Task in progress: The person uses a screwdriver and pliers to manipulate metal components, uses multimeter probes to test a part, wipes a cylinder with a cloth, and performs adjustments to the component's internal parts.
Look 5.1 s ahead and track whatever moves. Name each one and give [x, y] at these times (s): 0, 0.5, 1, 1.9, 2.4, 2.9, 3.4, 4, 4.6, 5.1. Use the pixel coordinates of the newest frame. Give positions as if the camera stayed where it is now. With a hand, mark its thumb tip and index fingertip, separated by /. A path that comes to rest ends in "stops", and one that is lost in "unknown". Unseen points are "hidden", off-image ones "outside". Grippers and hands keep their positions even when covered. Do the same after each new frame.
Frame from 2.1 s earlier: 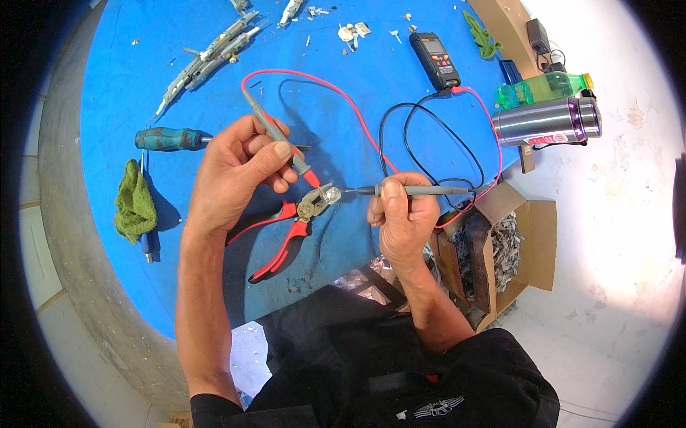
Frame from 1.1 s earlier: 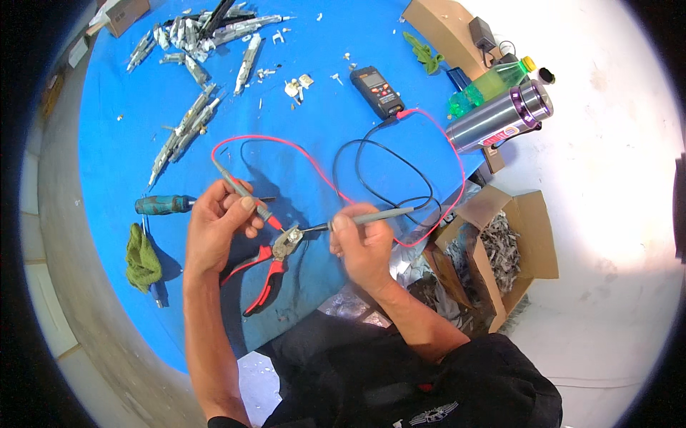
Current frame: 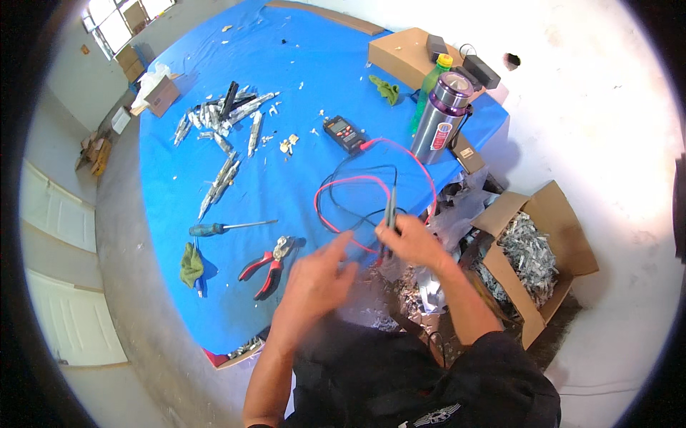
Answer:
red-tipped multimeter probe: [386, 219] [402, 180] [393, 180] stops
black-tipped multimeter probe: [392, 216] [394, 174] stops
small shiny metal piece: [283, 242] [283, 242] [278, 239] [267, 393] hidden hidden hidden hidden hidden hidden
silver cylindrical component: [219, 182] [219, 182] [219, 182] [219, 182] [219, 182] [219, 182] [219, 182] [222, 176] [215, 213] [250, 285]
left hand: [348, 267]/[346, 237] [278, 268]/[270, 258] [278, 245]/[271, 238] [266, 396]/[270, 395] [217, 381]/[222, 380] [201, 328]/[198, 326] [201, 269]/[188, 262] [215, 196]/[211, 195] [199, 252]/[209, 252] [235, 328]/[250, 327]
right hand: [377, 230]/[383, 236] [389, 170]/[403, 164] [314, 256]/[316, 240] [315, 241]/[311, 236] [317, 240]/[315, 234] [318, 244]/[315, 239] [318, 250]/[314, 245] [317, 255]/[312, 250] [313, 251]/[311, 247] [268, 283]/[257, 268]

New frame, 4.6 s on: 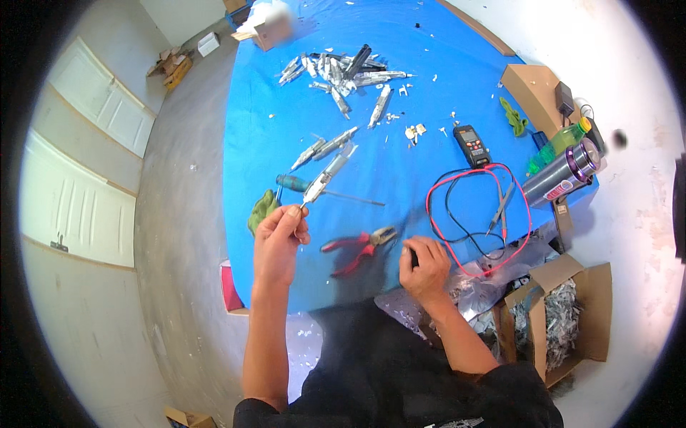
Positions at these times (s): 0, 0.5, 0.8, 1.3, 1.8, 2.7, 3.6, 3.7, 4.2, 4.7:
silver cylindrical component: [329, 174] [354, 270] [365, 293] [367, 302] [363, 303] [405, 288] [340, 309] [337, 312] [327, 319] [330, 319]
crumpled green cloth: [263, 211] [263, 211] [263, 211] [263, 211] [263, 211] [263, 211] [294, 295] [324, 318] [300, 292] [312, 298]
left hand: [293, 208]/[304, 213] [312, 306]/[326, 308] [324, 329]/[338, 330] [329, 335]/[340, 335] [329, 338]/[342, 339] [282, 243]/[276, 234] [293, 311]/[285, 299] [325, 333]/[317, 322] [301, 301]/[294, 298] [317, 307]/[313, 301]
right hand: [408, 249]/[409, 244] [381, 275]/[368, 252] [381, 280]/[369, 270] [380, 293]/[369, 279] [363, 320]/[356, 286] [401, 299]/[392, 289] [348, 308]/[331, 313] [343, 307]/[327, 312] [336, 315]/[332, 328] [336, 311]/[329, 322]

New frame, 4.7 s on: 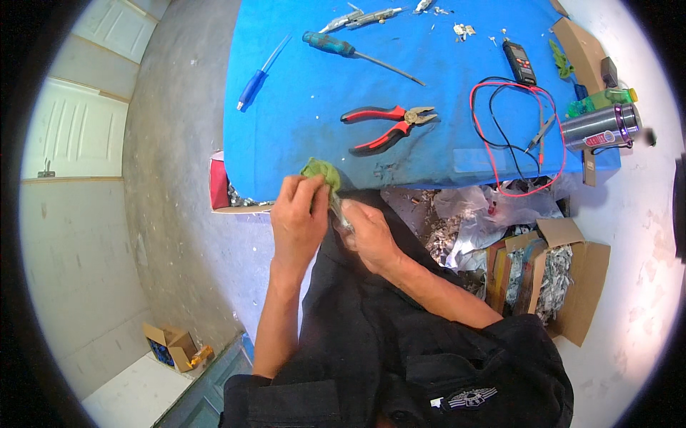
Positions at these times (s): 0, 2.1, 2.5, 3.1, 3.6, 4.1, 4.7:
silver cylindrical component: [338, 210] [332, 206] [327, 201] [332, 201] [330, 200] [331, 199] [326, 194]
crumpled green cloth: [320, 178] [312, 189] [339, 202] [314, 195] [305, 191] [303, 189] [333, 197]
left hand: [325, 191]/[322, 181] [315, 201]/[311, 196] [333, 211]/[328, 205] [317, 201]/[313, 196] [306, 199]/[301, 194] [307, 196]/[303, 193] [325, 206]/[320, 200]
right hand: [346, 201]/[335, 215] [339, 219]/[337, 202] [342, 222]/[340, 205] [346, 218]/[342, 199] [344, 216]/[343, 198] [344, 217]/[344, 198] [343, 215]/[344, 203]

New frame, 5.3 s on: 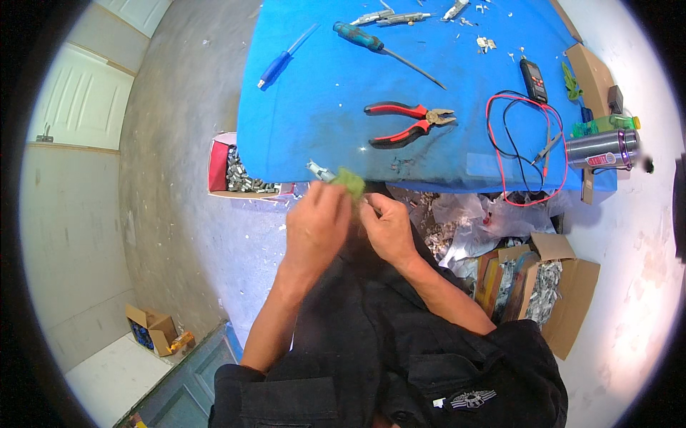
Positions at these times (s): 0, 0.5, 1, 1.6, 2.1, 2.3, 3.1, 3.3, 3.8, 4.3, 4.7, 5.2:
silver cylindrical component: [338, 182] [337, 183] [341, 180] [406, 166] [430, 180] [426, 184] [424, 177] [422, 180] stops
crumpled green cloth: [347, 185] [345, 185] [344, 182] [299, 77] stops
teal-handled screwdriver: [384, 49] [384, 49] [384, 49] [384, 49] [384, 49] [380, 50] [343, 199] [346, 221] [348, 222] [348, 220] [348, 234] [349, 236]
left hand: [343, 195]/[340, 190] [336, 192]/[332, 187] [335, 189]/[331, 184] [302, 102]/[294, 79] [347, 68]/[355, 47] [345, 48]/[362, 32] [318, 229]/[316, 198] [324, 250]/[322, 222] [323, 251]/[324, 224] [323, 248]/[325, 221] [334, 260]/[329, 239] [336, 258]/[336, 241]
right hand: [356, 201]/[353, 204] [357, 203]/[353, 214] [363, 198]/[354, 212] [420, 192]/[404, 191] [438, 206]/[425, 203] [434, 210]/[421, 209] [431, 185]/[417, 192] [430, 187]/[413, 192] [419, 186]/[410, 200] [418, 190]/[413, 196] [417, 188]/[417, 195] [415, 188]/[419, 195]

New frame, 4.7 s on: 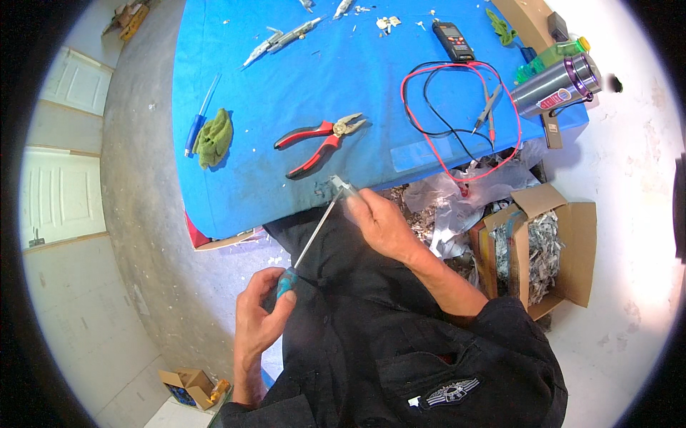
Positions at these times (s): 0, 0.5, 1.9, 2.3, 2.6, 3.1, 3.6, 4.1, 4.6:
teal-handled screwdriver: [295, 267] [298, 268] [289, 251] [288, 265] stops
left hand: [290, 294]/[284, 275] [292, 292]/[292, 274] [288, 269]/[278, 252] [288, 287]/[279, 271] [288, 286]/[279, 271] [286, 284]/[279, 265] [283, 289]/[274, 271] [288, 286]/[280, 267] [288, 287]/[279, 265]
right hand: [350, 202]/[357, 207] [349, 202]/[359, 206] [348, 193]/[354, 219] [346, 199]/[350, 217] [348, 200]/[347, 218] [345, 207]/[350, 217] [344, 206]/[352, 213] [345, 203]/[350, 217] [345, 203]/[352, 210]

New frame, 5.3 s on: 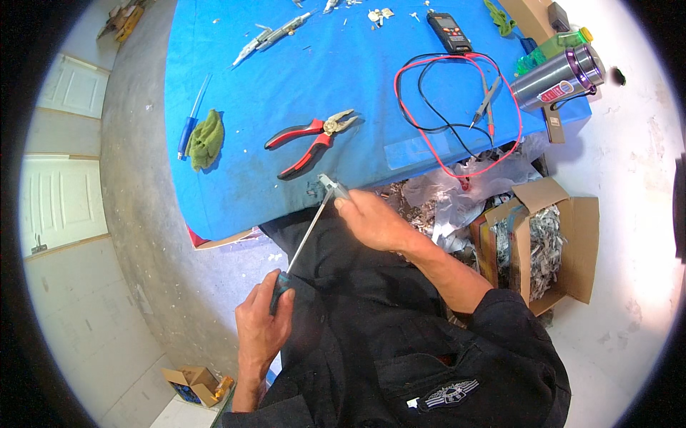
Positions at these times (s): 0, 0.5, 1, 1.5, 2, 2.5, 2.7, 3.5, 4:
teal-handled screwdriver: [288, 271] [291, 272] [294, 272] [281, 265] [277, 262] [272, 260] [269, 259] [267, 258] [266, 255]
left hand: [289, 293]/[278, 272] [292, 293]/[281, 273] [295, 293]/[284, 273] [278, 288]/[267, 266] [274, 287]/[264, 266] [268, 287]/[258, 264] [264, 286]/[255, 262] [266, 280]/[256, 261] [263, 277]/[253, 253]

